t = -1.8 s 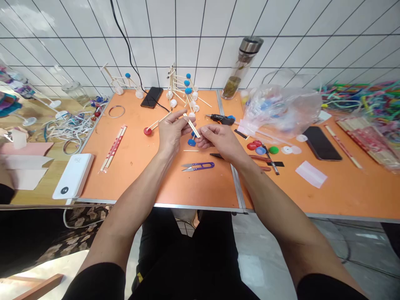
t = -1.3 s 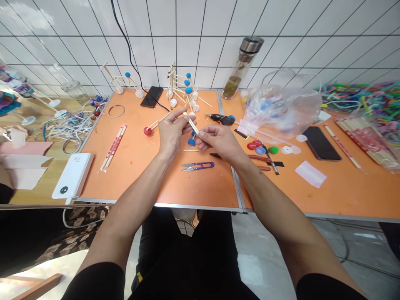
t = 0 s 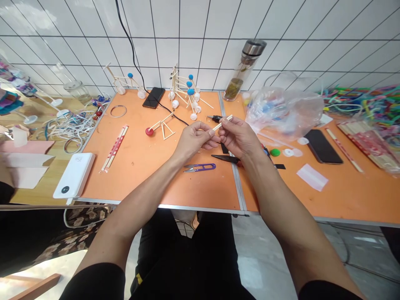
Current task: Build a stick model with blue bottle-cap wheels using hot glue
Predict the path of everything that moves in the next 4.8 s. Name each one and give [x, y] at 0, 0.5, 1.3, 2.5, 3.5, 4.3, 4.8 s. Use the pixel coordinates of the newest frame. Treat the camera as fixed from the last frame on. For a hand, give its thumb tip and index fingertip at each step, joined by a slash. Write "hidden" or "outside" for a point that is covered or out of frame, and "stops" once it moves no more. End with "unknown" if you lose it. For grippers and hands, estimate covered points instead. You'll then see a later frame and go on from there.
short wooden stick: [222, 122] [222, 128] [225, 118] [219, 122] [207, 130] [240, 109] [212, 127]
short wooden stick: [223, 123] [223, 129] [226, 119] [220, 123] [209, 130] [241, 111] [213, 128]
axle with blue bottle-cap wheels: [195, 140] [195, 140] [195, 140] [200, 142] [203, 145] stops
left hand: [219, 128]/[210, 133] [235, 139]/[216, 140] [205, 122]/[201, 130] [200, 148]/[198, 146] [203, 151]/[201, 146] [199, 151]/[201, 144] [199, 150]/[201, 144]
right hand: [218, 120]/[222, 123] [219, 122]/[221, 128] [213, 122]/[216, 127] [209, 125]/[216, 131] [205, 135]/[210, 140] [236, 107]/[232, 116] [206, 129]/[211, 132]

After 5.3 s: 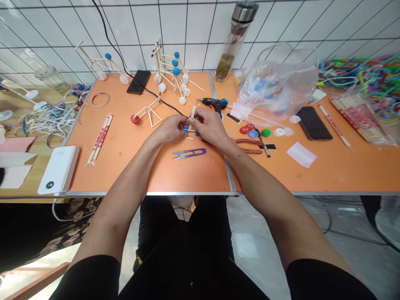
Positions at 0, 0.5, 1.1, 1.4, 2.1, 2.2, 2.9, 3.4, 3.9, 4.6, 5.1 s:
short wooden stick: [192, 116] [191, 117] [191, 116] [186, 115] [188, 118] [187, 118] [189, 111] [208, 102] [204, 114] [194, 137] [194, 137]
short wooden stick: [193, 116] [192, 117] [192, 116] [197, 114] [196, 116] [196, 116] [193, 112] [210, 103] [207, 114] [200, 139] [200, 139]
axle with blue bottle-cap wheels: [191, 131] [191, 130] [192, 130] [192, 130] [192, 130] [192, 130] [192, 130] [192, 130] [188, 122] [181, 108] [179, 105]
left hand: [187, 135]/[188, 131] [188, 134]/[189, 130] [195, 113]/[190, 114] [189, 105]/[185, 109] [190, 108]/[187, 111] [190, 108]/[187, 112] [190, 105]/[188, 109] [187, 124]/[185, 117] [182, 129]/[182, 126] [181, 115]/[177, 110] [177, 109]/[176, 107]
right hand: [189, 120]/[195, 124] [188, 121]/[194, 125] [189, 122]/[191, 127] [194, 116]/[192, 117] [193, 118]/[193, 122] [193, 118]/[193, 121] [190, 116]/[193, 122] [208, 110]/[210, 116] [209, 122]/[212, 127] [205, 120]/[204, 122] [202, 87]/[199, 86]

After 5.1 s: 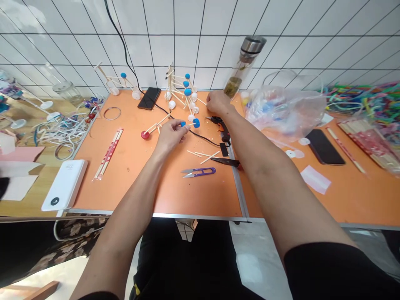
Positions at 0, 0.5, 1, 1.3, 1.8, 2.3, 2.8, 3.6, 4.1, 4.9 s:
axle with blue bottle-cap wheels: [189, 123] [190, 123] [197, 125] [198, 125] [200, 124] [204, 124] [201, 124] [203, 120] [195, 120] [190, 122]
longer wooden stick: [203, 102] [209, 98] [221, 121] [227, 121] [222, 127] [220, 127] [220, 127] [220, 126] [218, 128] [208, 130]
left hand: [188, 127]/[187, 125] [190, 125]/[188, 125] [195, 123]/[191, 125] [199, 125]/[192, 124] [201, 128]/[196, 122] [199, 121]/[201, 120] [195, 121]/[197, 120] [196, 124]/[196, 111] [189, 127]/[188, 103] [186, 126]/[185, 106]
right hand: [210, 105]/[207, 103] [214, 106]/[211, 106] [210, 132]/[215, 125] [213, 126]/[218, 125] [209, 124]/[215, 125] [215, 124]/[219, 124] [217, 122]/[220, 123] [217, 121]/[221, 122] [214, 124]/[214, 125] [207, 130]/[206, 130]

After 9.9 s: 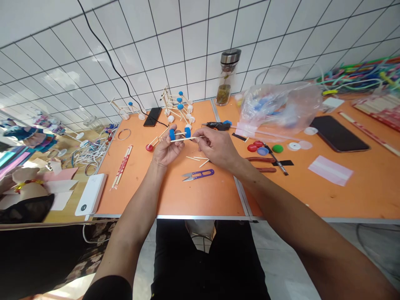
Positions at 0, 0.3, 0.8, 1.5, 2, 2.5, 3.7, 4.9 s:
axle with blue bottle-cap wheels: [180, 133] [179, 132] [189, 148] [184, 155] stops
red-handled pliers: [253, 163] [253, 163] [253, 163] [253, 163] [253, 163] [253, 163] [241, 159] [206, 145]
left hand: [175, 129]/[175, 122] [173, 129]/[174, 122] [195, 148]/[194, 147] [193, 142]/[192, 144] [192, 143]/[189, 146] unknown
right hand: [197, 139]/[195, 141] [198, 137]/[197, 140] [202, 136]/[199, 139] [199, 141]/[195, 143] [198, 140]/[194, 143] [207, 137]/[201, 133] [241, 162]/[237, 168] [210, 153]/[208, 141]

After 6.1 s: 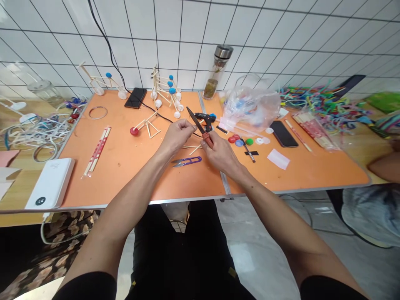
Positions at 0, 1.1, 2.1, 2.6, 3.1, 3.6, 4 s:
axle with blue bottle-cap wheels: [180, 139] [180, 139] [180, 139] [180, 139] [178, 141] [179, 128] [184, 129]
longer wooden stick: [194, 126] [170, 110] [180, 121] [181, 121] [185, 118] [190, 115] [182, 124]
red-handled pliers: [205, 135] [232, 144] stops
left hand: [196, 127]/[190, 132] [174, 111]/[172, 110] [182, 113]/[175, 118] [179, 113]/[174, 120] [176, 135]/[177, 132] [172, 125]/[171, 126] [179, 127]/[177, 126]
right hand: [201, 141]/[204, 143] [230, 151]/[239, 149] [181, 126]/[179, 129] [186, 124]/[183, 129] unknown

